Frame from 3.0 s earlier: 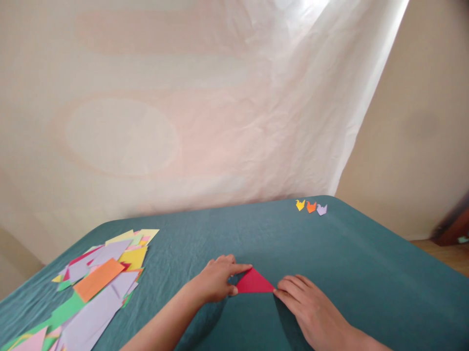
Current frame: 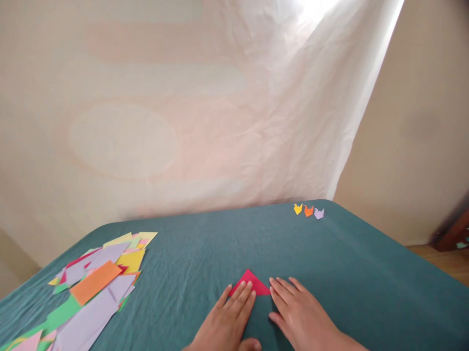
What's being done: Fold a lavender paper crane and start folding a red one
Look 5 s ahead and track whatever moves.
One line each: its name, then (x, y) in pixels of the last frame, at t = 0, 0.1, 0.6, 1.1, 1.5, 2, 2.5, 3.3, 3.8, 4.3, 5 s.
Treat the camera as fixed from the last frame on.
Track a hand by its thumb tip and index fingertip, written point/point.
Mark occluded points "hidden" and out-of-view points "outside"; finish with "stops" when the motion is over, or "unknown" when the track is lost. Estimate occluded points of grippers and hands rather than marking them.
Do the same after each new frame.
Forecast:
red origami paper: (250, 284) (251, 285) (249, 285) (246, 292) (247, 293) (250, 312) (260, 303) (267, 311) (269, 305) (262, 304) (255, 292)
left hand: (259, 349)/(260, 297) (254, 343)/(257, 295) (231, 301)/(243, 277) (231, 304)/(244, 275) (239, 299)/(246, 291) (260, 327)/(266, 306) (249, 285)/(248, 293) (256, 288)/(257, 292) (271, 340)/(285, 317) unknown
right hand: (270, 314)/(266, 290) (273, 303)/(264, 285) (270, 297)/(262, 282) (269, 302)/(262, 302) (269, 304)/(263, 293) (263, 319)/(258, 306) (266, 296)/(268, 301) (262, 301)/(269, 303) (266, 294)/(264, 299) (278, 301)/(263, 301) (273, 300)/(274, 308)

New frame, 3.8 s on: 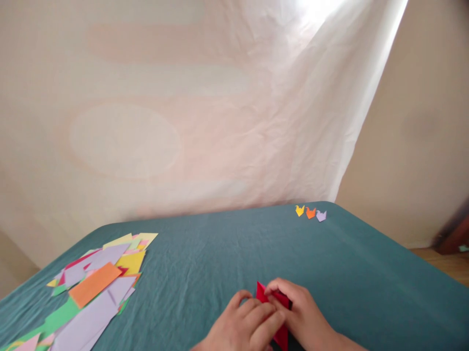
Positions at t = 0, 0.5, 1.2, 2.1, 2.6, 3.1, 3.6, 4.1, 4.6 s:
red origami paper: (273, 310) (265, 308) (258, 296) stops
right hand: (269, 298)/(267, 303) (282, 305)/(266, 305) (276, 304)/(277, 312) (277, 289)/(280, 298) stops

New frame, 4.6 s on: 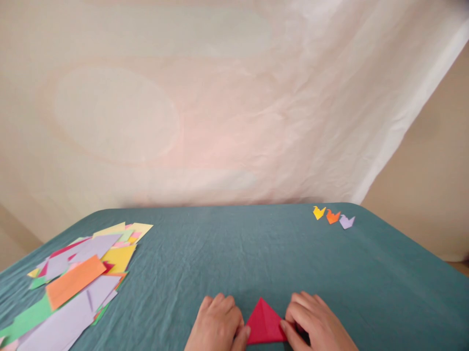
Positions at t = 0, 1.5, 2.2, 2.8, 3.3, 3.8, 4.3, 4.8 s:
red origami paper: (263, 325) (262, 324) (262, 324) (262, 324) (266, 328) (272, 340) (271, 333) (268, 334)
left hand: (243, 327)/(239, 336) (243, 328)/(239, 333) (243, 328)/(239, 333) (245, 327)/(248, 321) (250, 341)/(276, 323) outside/(283, 343) outside outside

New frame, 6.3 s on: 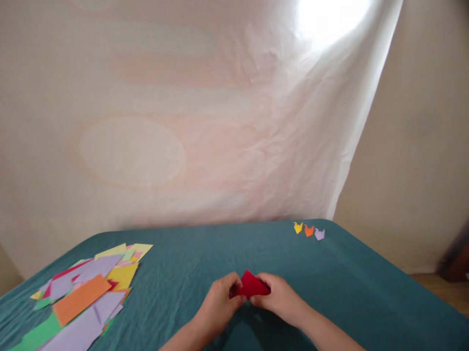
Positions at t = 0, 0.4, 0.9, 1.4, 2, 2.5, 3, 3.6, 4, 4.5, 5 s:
red origami paper: (251, 286) (246, 296) (238, 286) (239, 281) (235, 288) (235, 295) (238, 293) (233, 305) (238, 302) (238, 294) (244, 292)
left hand: (241, 301)/(243, 295) (242, 298)/(242, 307) (236, 286)/(234, 294) (234, 283)/(229, 293) (231, 278)/(228, 269) (230, 276)/(229, 269) (237, 288)/(229, 265) (235, 288)/(229, 267) (238, 304)/(239, 277) (238, 299)/(245, 284) (250, 306)/(252, 286)
right hand: (253, 303)/(251, 291) (247, 305)/(257, 311) (248, 294)/(250, 292) (249, 289)/(253, 297) (250, 291)/(244, 289) (241, 309)/(238, 293) (246, 297)/(242, 300) (253, 297)/(238, 295) (252, 296)/(239, 296) (250, 301)/(244, 301) (249, 294)/(255, 291)

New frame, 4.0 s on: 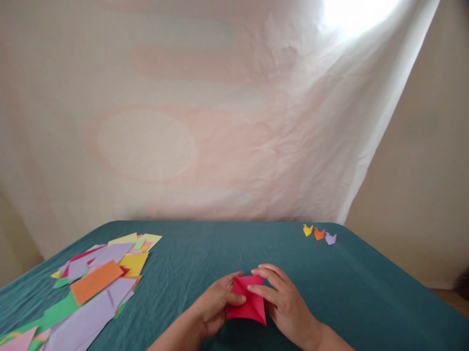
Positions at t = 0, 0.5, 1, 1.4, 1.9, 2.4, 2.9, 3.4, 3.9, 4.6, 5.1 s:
red origami paper: (248, 298) (248, 290) (254, 288) (254, 290) (257, 300) (255, 287) (248, 280) (255, 288) (259, 296) (256, 293) (255, 291)
left hand: (248, 300)/(249, 273) (249, 296)/(255, 281) (261, 303)/(263, 284) (254, 303)/(257, 287) (257, 313)/(263, 309) (252, 296)/(253, 302) (236, 286)/(233, 292) (234, 284)/(239, 288) (250, 305)/(252, 312) (246, 306)/(251, 311) (244, 291)/(241, 301)
right hand: (263, 294)/(249, 292) (260, 298)/(254, 298) (259, 291)/(265, 289) (259, 289)/(262, 296) (261, 286)/(260, 295) (257, 295)/(260, 305) (261, 289)/(262, 298) (264, 283)/(261, 287) (268, 288)/(268, 287) (271, 311)/(263, 306) (268, 292)/(274, 303)

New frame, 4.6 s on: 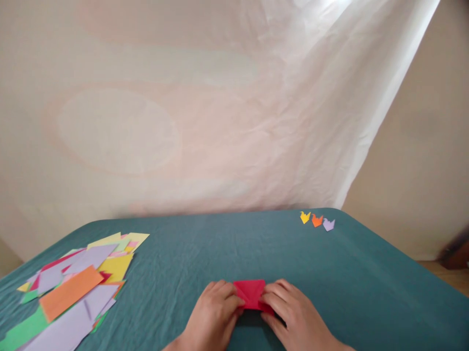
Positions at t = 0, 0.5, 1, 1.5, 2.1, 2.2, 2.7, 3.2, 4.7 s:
left hand: (239, 310)/(245, 315) (237, 292)/(233, 303) (237, 294)/(233, 304) (238, 290)/(234, 302) stops
right hand: (267, 313)/(259, 309) (263, 291)/(270, 302) (265, 293)/(271, 305) (266, 291)/(272, 304) stops

